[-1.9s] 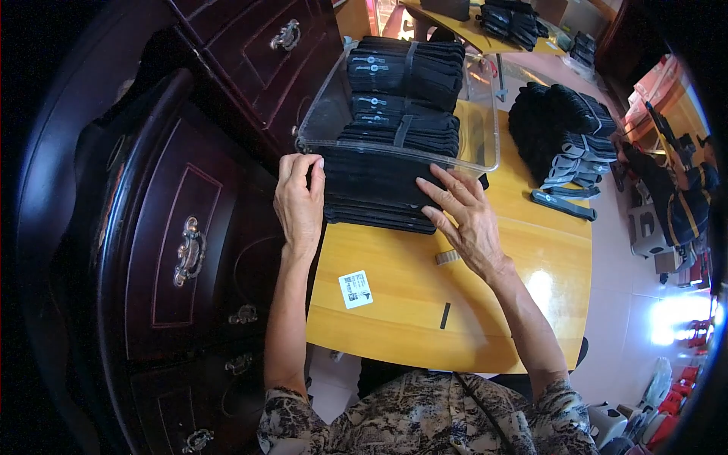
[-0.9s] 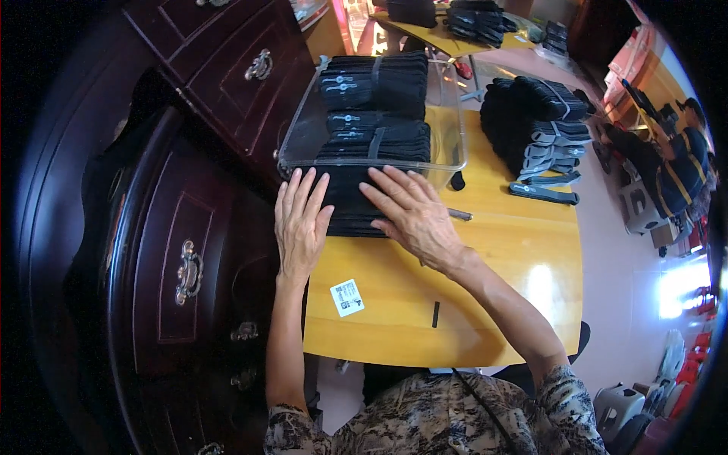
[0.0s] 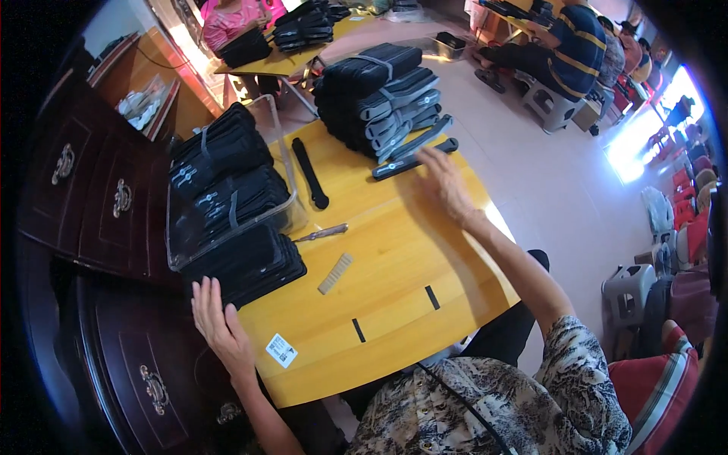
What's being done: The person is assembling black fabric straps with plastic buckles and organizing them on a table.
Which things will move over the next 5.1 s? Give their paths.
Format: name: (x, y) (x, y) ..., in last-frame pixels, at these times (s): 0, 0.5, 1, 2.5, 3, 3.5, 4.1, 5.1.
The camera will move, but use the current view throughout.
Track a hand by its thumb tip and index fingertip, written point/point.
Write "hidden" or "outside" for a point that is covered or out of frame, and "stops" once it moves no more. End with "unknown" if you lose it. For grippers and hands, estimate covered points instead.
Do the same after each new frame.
stack of dark straps with white logo: (412, 162) (409, 176) (421, 200) (421, 200) (421, 200) (421, 200) (425, 198) (446, 336)
small bundle of gray straps: (421, 139) (421, 139) (416, 144) (479, 133) (427, 159) (409, 160) (417, 159) (417, 159)
pile of tied gray and black strap bundles: (378, 98) (378, 98) (378, 98) (380, 97) (383, 97) (382, 95) (390, 106) (390, 106)
left hand: (227, 305)/(214, 280) (344, 320)/(336, 299) (408, 225)/(398, 204) (387, 155)/(337, 126) (384, 154)/(335, 125) (380, 156)/(340, 119) (386, 180)/(366, 144) (435, 320)/(446, 326)
right hand: (419, 178)/(415, 153) (439, 183)/(433, 170) (427, 158)/(420, 141) (487, 136)/(480, 131) (415, 183)/(402, 169) (392, 179)/(387, 163) (450, 198)/(449, 174) (447, 349)/(441, 334)

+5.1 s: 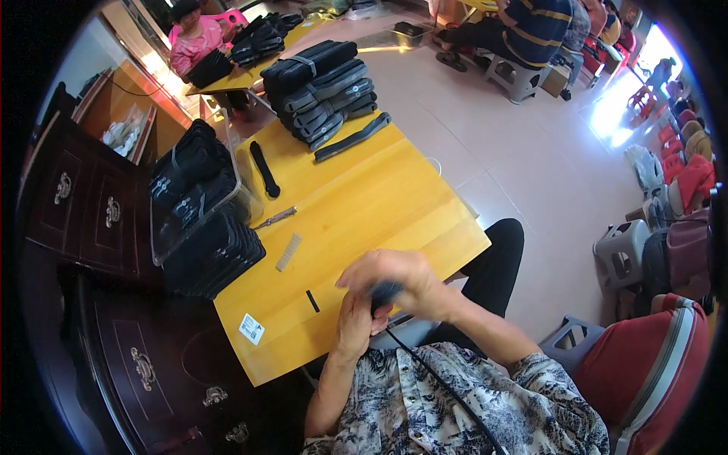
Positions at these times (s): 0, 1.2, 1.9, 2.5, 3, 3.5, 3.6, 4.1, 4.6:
stack of dark straps with white logo: (383, 296) (391, 321) (382, 315) (385, 315) (396, 310) (383, 302) (385, 302) (383, 318) (387, 319)
left hand: (369, 280)/(387, 287) (382, 358)/(404, 361) (364, 334)/(398, 332) (367, 309)/(390, 314) (380, 301)/(402, 317) (390, 305)/(392, 294) (389, 304)/(394, 291) (379, 300)/(394, 297) (378, 282)/(400, 292)
right hand: (370, 302)/(357, 285) (387, 233)/(385, 274) (376, 272)/(359, 262) (378, 288)/(364, 280) (405, 278)/(393, 262) (395, 302)/(396, 280) (396, 305)/(397, 279) (408, 299)/(412, 287) (395, 294)/(409, 292)

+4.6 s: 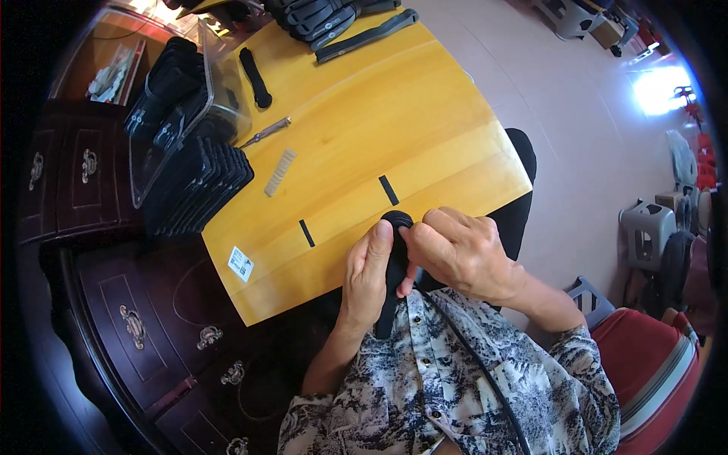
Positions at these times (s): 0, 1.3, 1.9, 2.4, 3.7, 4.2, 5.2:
stack of dark straps with white logo: (395, 264) (390, 257) (388, 260) (383, 263) (374, 306) (379, 320) (369, 297)
left hand: (385, 225)/(413, 238) (395, 270)/(394, 235) (398, 277)/(392, 239) (394, 283)/(393, 227) (387, 343)/(375, 277) (383, 353)/(379, 293) (390, 333)/(369, 263)
right hand: (407, 244)/(426, 244) (409, 258)/(419, 246) (414, 291)/(417, 269) (411, 268)/(419, 249) (398, 290)/(407, 285) (402, 313)/(410, 309) (397, 292)/(388, 278)

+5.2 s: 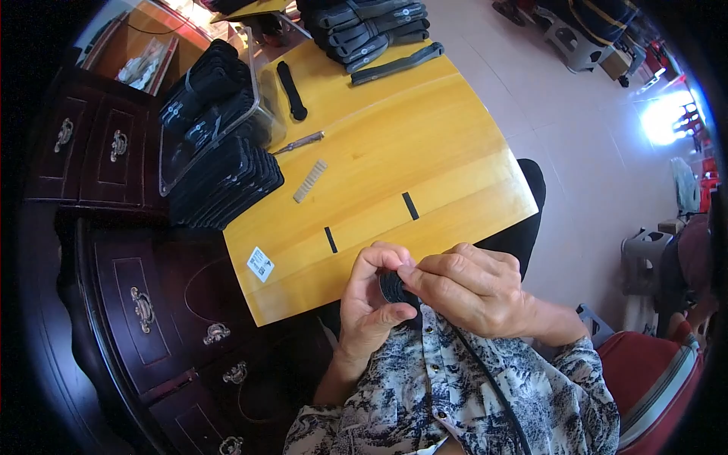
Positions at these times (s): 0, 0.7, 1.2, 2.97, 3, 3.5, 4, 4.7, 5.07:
stack of dark straps with white logo: (395, 289) (400, 303) (400, 301) (230, 295) (226, 307) (277, 338) (302, 329) (320, 324) (336, 312)
single gray strap with logo: hidden hidden hidden (383, 364) (397, 357) (400, 165) (391, 71) (445, 112) (421, 104)
left hand: (413, 321)/(395, 262) (421, 321)/(402, 277) (380, 326)/(402, 268) (184, 293)/(202, 288) (174, 311)/(189, 304) (210, 304)/(233, 310) (244, 290)/(279, 305) (269, 273)/(304, 296) (290, 277)/(332, 276)
right hand: (419, 286)/(414, 271) (423, 309)/(428, 290) (433, 309)/(440, 301) (440, 374)/(470, 353) (462, 377)/(489, 354) (466, 168)/(453, 144) (432, 80)/(423, 71) (494, 118)/(492, 119) (469, 96)/(468, 96)

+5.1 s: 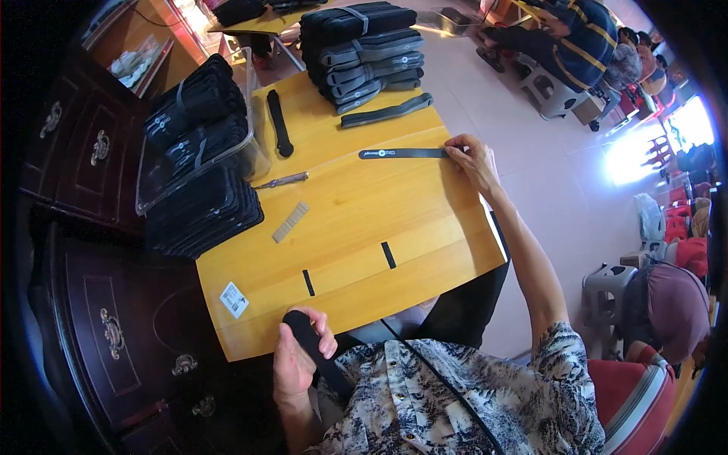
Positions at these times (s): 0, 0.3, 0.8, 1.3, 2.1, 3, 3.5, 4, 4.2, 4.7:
stack of dark straps with white logo: (318, 355) (328, 356) (336, 349) (334, 347) (350, 348) (343, 330) (352, 322) (348, 325) (346, 336) (319, 285)
left hand: (273, 319)/(314, 320) (299, 323)/(327, 300) (318, 324)/(337, 318) (314, 325)/(340, 316) (347, 342)/(355, 313) (349, 326)/(344, 298) (362, 328)/(354, 301) (360, 335)/(347, 306) (370, 344)/(347, 309) (360, 319)/(350, 280)
right hand: (450, 147)/(450, 147) (447, 140)/(447, 136) (398, 132)/(394, 128) (400, 123)/(395, 117) (378, 334)/(368, 319) (381, 326)/(381, 316) (372, 321)/(370, 305) (377, 325)/(370, 308) (380, 331)/(370, 314) (387, 335)/(393, 321)

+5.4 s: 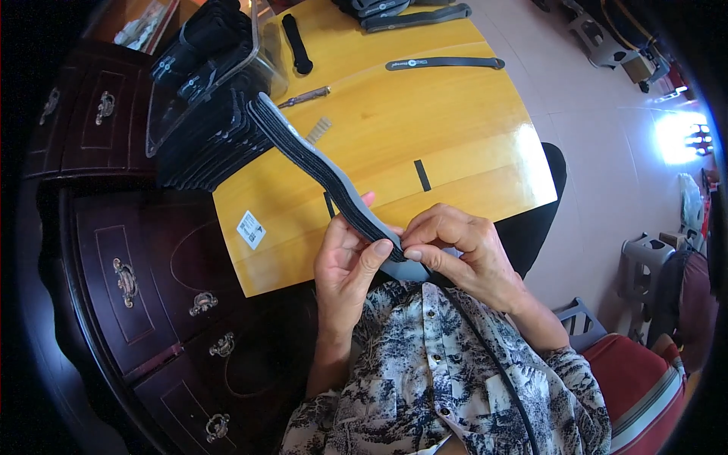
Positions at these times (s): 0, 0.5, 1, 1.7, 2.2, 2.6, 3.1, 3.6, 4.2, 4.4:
stack of dark straps with white logo: (330, 182) (334, 175) (342, 180) (336, 179) (347, 194) (341, 174) (414, 191) (334, 251) (364, 234) (368, 229)
single gray strap with logo: (339, 176) (343, 171) (350, 175) (342, 175) (351, 188) (345, 172) (454, 117) (600, 18) (445, 96) (452, 92)
left hand: (388, 238)/(366, 197) (394, 238)/(366, 193) (402, 257)/(368, 197) (393, 244)/(366, 190) (397, 262)/(385, 217) (372, 231)/(380, 202) (408, 277)/(423, 260) (349, 318)/(360, 301) (375, 297)/(385, 280) (377, 292)/(387, 276)
right hand: (413, 254)/(415, 247) (417, 256)/(417, 244) (416, 257)/(416, 250) (406, 256)/(403, 234) (409, 201)/(411, 191) (392, 249)/(385, 218) (495, 49)/(473, 57) (582, 11)/(575, 12) (485, 77)/(477, 68) (495, 85)/(491, 74)

